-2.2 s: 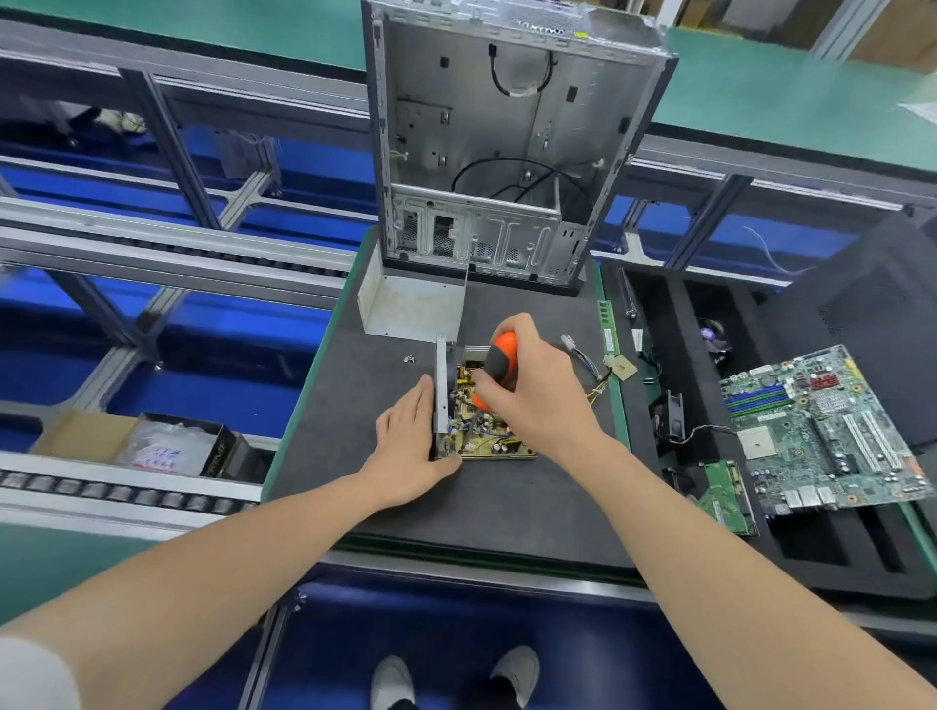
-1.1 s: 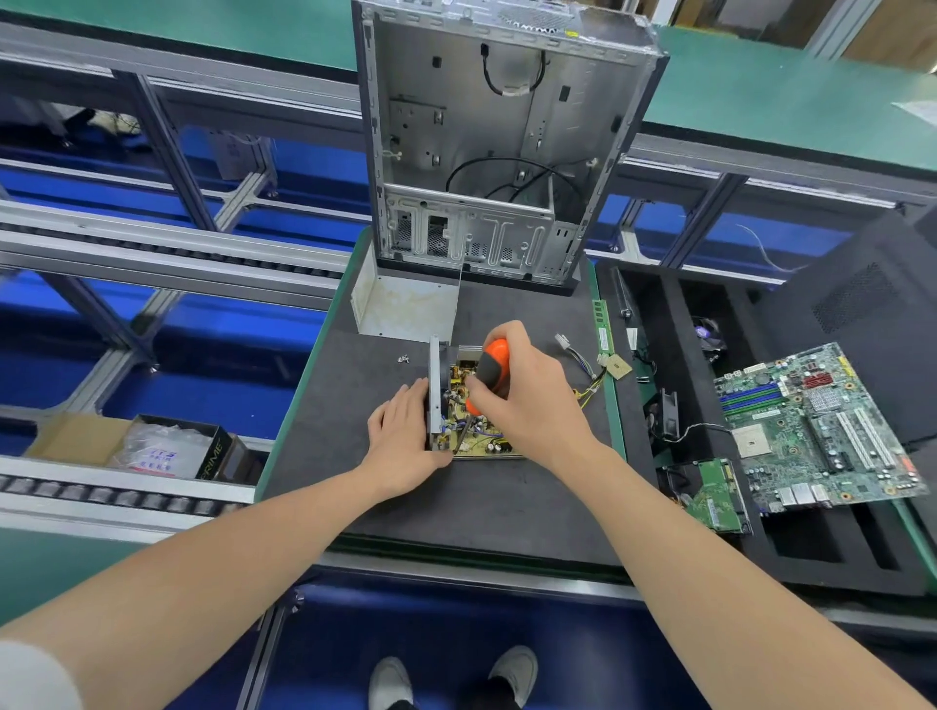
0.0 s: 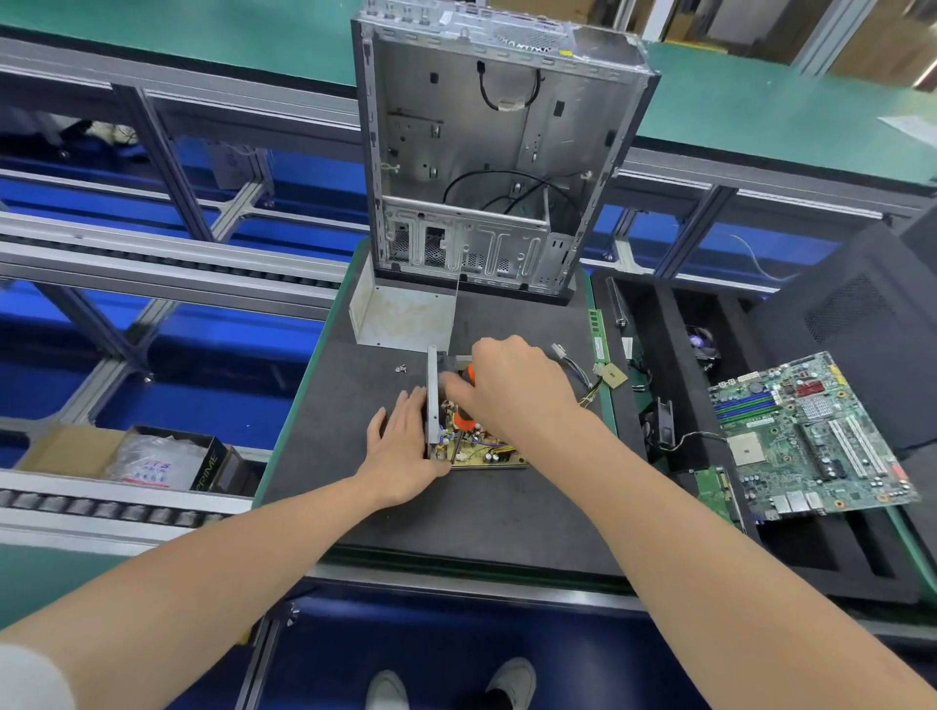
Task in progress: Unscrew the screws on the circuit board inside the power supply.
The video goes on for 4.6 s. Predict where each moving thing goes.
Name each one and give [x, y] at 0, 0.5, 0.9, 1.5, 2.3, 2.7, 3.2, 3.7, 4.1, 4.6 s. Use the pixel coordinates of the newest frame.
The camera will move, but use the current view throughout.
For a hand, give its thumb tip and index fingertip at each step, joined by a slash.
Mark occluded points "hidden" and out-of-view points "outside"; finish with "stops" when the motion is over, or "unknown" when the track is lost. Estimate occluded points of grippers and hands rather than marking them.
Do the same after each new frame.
left hand: [448, 461]/[423, 387] [447, 459]/[423, 392] [448, 459]/[422, 385] [447, 459]/[421, 384] [447, 462]/[421, 386] [446, 460]/[425, 394] [489, 424]/[486, 410] [486, 428]/[481, 431] [484, 427]/[474, 431] [486, 428]/[489, 429]
right hand: [445, 369]/[489, 382] [477, 410]/[455, 421] [452, 395]/[448, 388] [468, 404]/[451, 385] [444, 374]/[472, 372] [468, 414]/[448, 399] [452, 391]/[462, 379] [445, 384]/[477, 371] [473, 414]/[459, 400] [455, 379]/[480, 376]

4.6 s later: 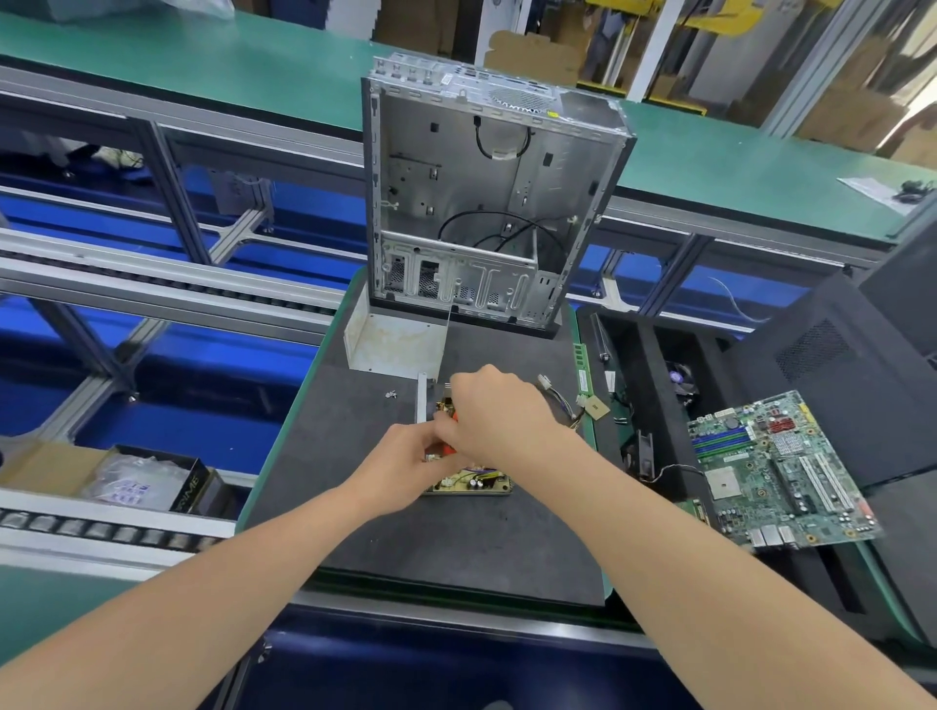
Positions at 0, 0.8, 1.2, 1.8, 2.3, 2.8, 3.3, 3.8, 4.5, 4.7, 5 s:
orange and black screwdriver: [448, 439] [451, 441] [450, 430] [450, 420] [446, 421] [451, 425] [448, 436] [452, 428] [470, 433] [471, 433] [482, 426]
small screw: hidden hidden hidden hidden hidden hidden hidden hidden hidden [443, 492] [434, 470]
left hand: [471, 454]/[474, 454] [471, 455]/[466, 457] [468, 454]/[463, 459] [472, 456]/[471, 454] [465, 457]/[457, 462] [466, 457]/[464, 454] [467, 457]/[467, 450] [461, 457]/[465, 450] [436, 510]/[438, 496] [443, 505]/[441, 493] [418, 500]/[407, 503]
right hand: [442, 405]/[467, 403] [438, 403]/[477, 409] [465, 444]/[445, 437] [447, 428]/[450, 413] [433, 435]/[454, 415] [464, 437]/[446, 435] [438, 405]/[465, 406] [447, 431]/[447, 425] [469, 425]/[466, 425] [469, 428]/[466, 426] [480, 420]/[476, 419]

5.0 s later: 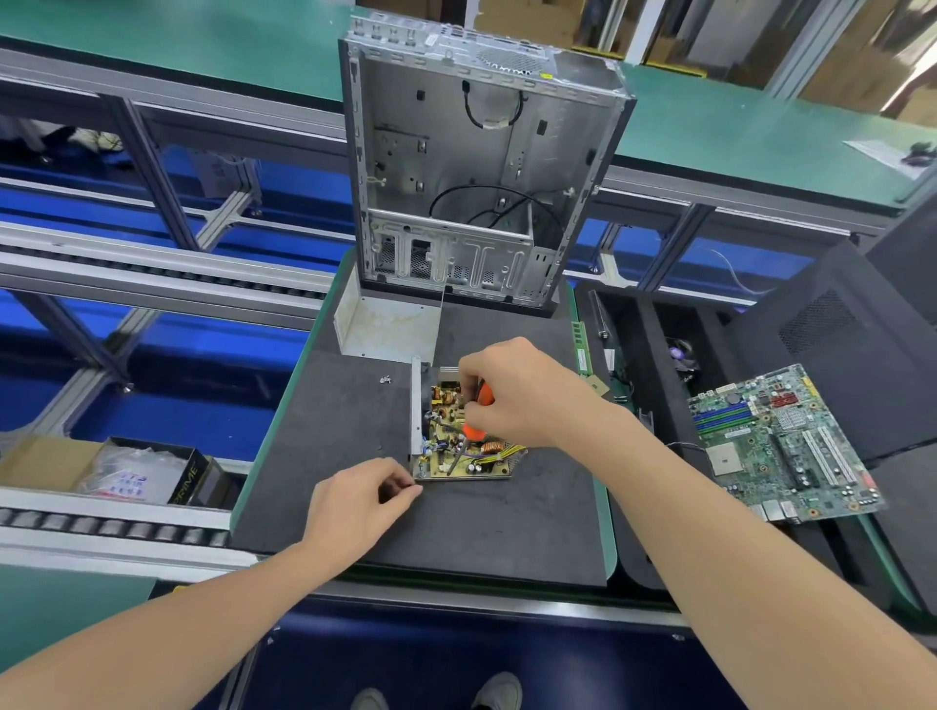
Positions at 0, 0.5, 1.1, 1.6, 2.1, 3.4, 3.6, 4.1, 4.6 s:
orange and black screwdriver: [479, 411] [490, 398] [502, 397] [540, 412] [542, 422] [540, 418] stops
open power supply with circuit board and wires: [458, 430] [458, 430] [458, 430] [475, 417] [480, 421] [483, 433] stops
small screw: [431, 456] [416, 423] [399, 387] hidden hidden hidden hidden hidden hidden
left hand: [416, 487]/[405, 490] [395, 391]/[387, 387] [373, 395]/[380, 381] [473, 451]/[489, 451] [471, 463]/[510, 459] [426, 445]/[469, 387] stops
right hand: [477, 406]/[472, 404] [482, 388]/[483, 388] [494, 391]/[493, 391] [540, 406]/[537, 410] [540, 415]/[538, 421] [538, 413]/[538, 417] stops

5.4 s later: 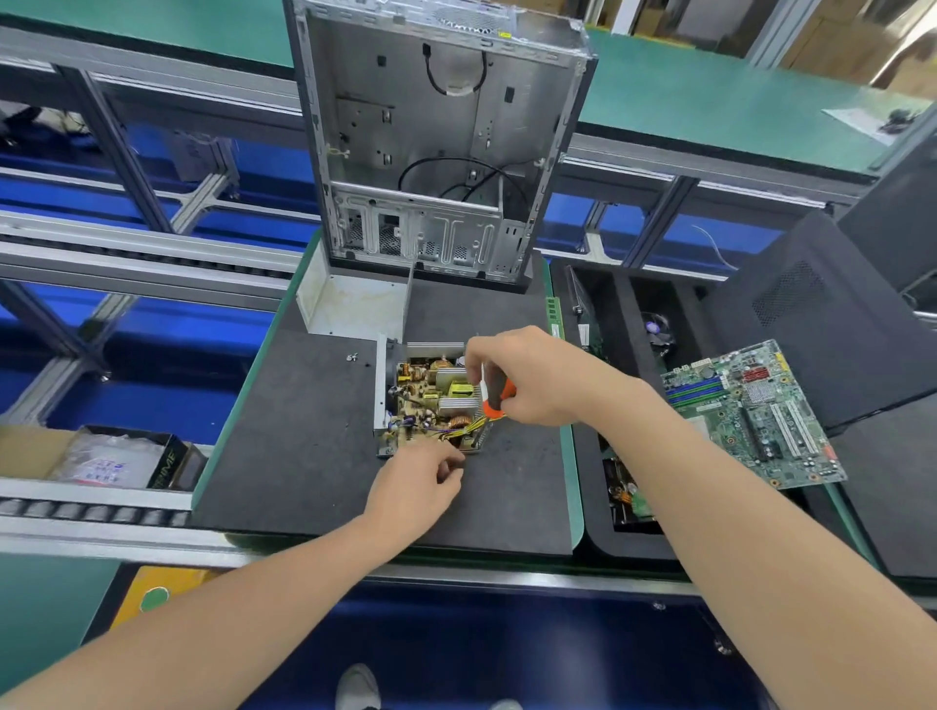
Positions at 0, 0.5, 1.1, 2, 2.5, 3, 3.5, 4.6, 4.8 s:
left hand: [456, 468]/[466, 460] [452, 472]/[468, 438] [454, 462]/[471, 440] [488, 413]/[484, 421] [500, 409]/[495, 413] [500, 411]/[506, 412] [503, 409]/[497, 414] [498, 412]/[490, 418] [503, 413]/[497, 414]
right hand: [508, 403]/[481, 387] [513, 406]/[487, 387] [500, 403]/[476, 386] [478, 379]/[494, 365] [499, 401]/[487, 395] [477, 353]/[507, 362] [497, 409]/[489, 393] [480, 400]/[487, 380] [478, 365]/[503, 366]

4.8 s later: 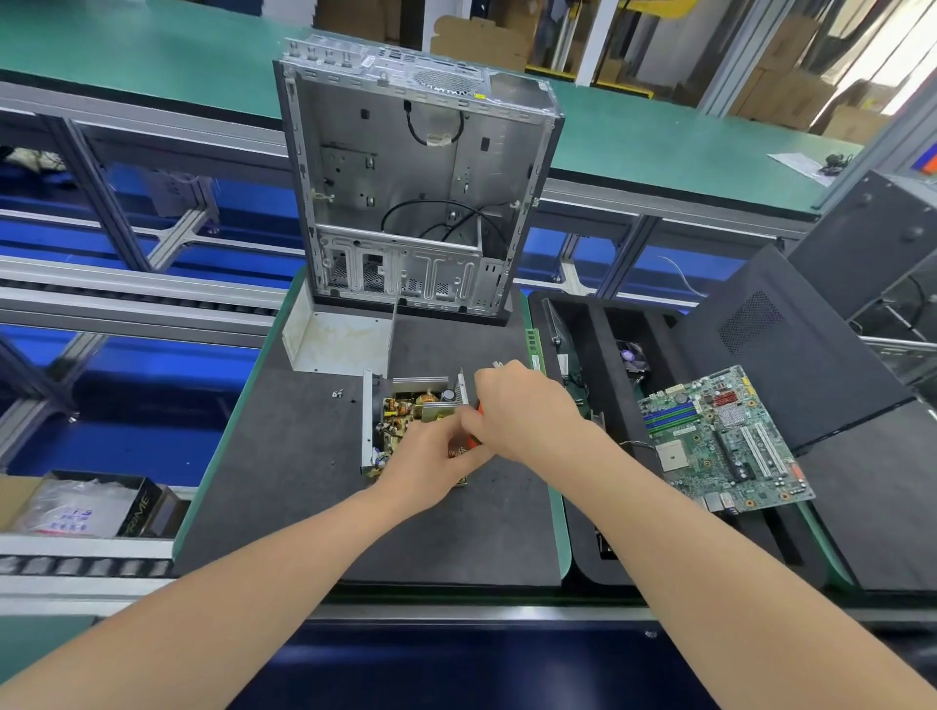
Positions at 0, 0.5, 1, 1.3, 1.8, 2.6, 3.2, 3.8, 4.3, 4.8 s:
orange and black screwdriver: [474, 429] [475, 426] [473, 414] [472, 424] [478, 416] [494, 414] [481, 353] [455, 338] [482, 346] [530, 331]
open power supply with circuit board and wires: [413, 419] [413, 419] [413, 419] [413, 419] [413, 419] [413, 419] [413, 419] [413, 419] [418, 430] [460, 442]
small screw: hidden hidden hidden hidden hidden [456, 481] [399, 438] [349, 399] hidden hidden
left hand: [488, 446]/[483, 447] [483, 446]/[470, 456] [488, 441]/[485, 435] [480, 447]/[474, 455] [458, 462]/[474, 438] [453, 485]/[450, 482] [332, 388]/[336, 391] [342, 400]/[344, 397] [375, 385]/[388, 380] [431, 444]/[408, 443]
right hand: [464, 400]/[487, 401] [482, 438]/[468, 446] [468, 411]/[466, 404] [472, 434]/[461, 435] [461, 408]/[481, 404] [477, 397]/[492, 400] [471, 339]/[483, 349] [444, 328]/[458, 335] [473, 334]/[488, 343] [513, 317]/[544, 344]

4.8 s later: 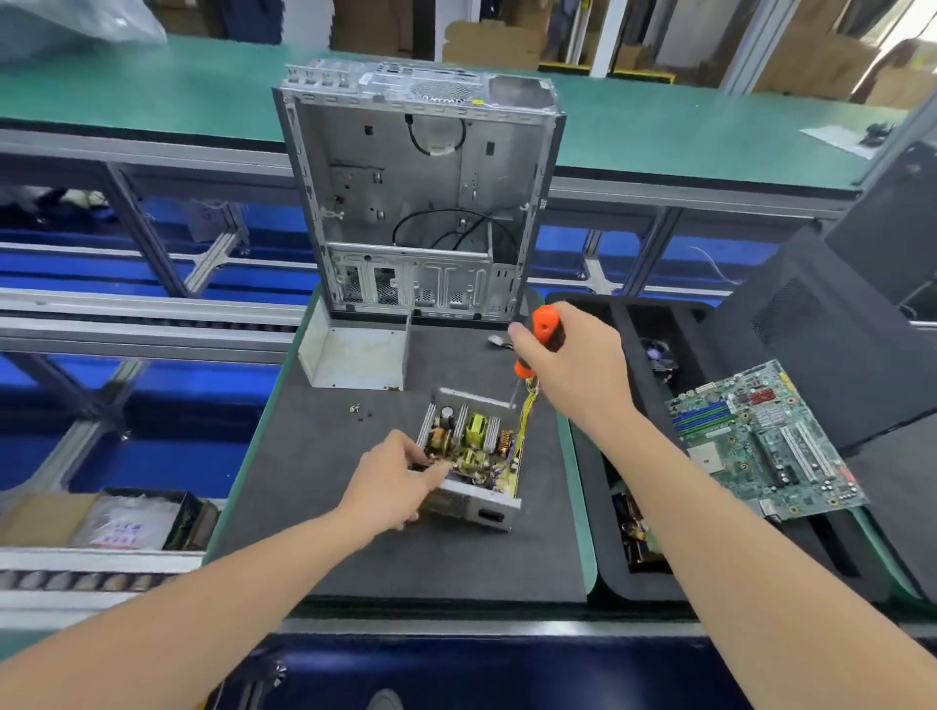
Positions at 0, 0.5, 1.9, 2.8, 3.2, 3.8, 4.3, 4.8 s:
orange and black screwdriver: [536, 340] [483, 467] [565, 439] [555, 420] [558, 409] [485, 349] [458, 419] [458, 427]
open power supply with circuit board and wires: [471, 455] [461, 456] [503, 479] [494, 461] [493, 458] [479, 478] stops
left hand: [444, 458]/[422, 458] [497, 407]/[502, 403] [481, 398]/[468, 373] [434, 387]/[410, 371] [427, 381]/[405, 376] [396, 449]/[412, 434] [438, 524]/[431, 499] [439, 517]/[432, 499]
right hand: [517, 326]/[551, 352] [460, 490]/[486, 471] [554, 457]/[577, 431] [533, 422]/[540, 403] [536, 425]/[549, 409] [460, 346]/[498, 362] [438, 425]/[467, 428] [439, 434]/[467, 436]

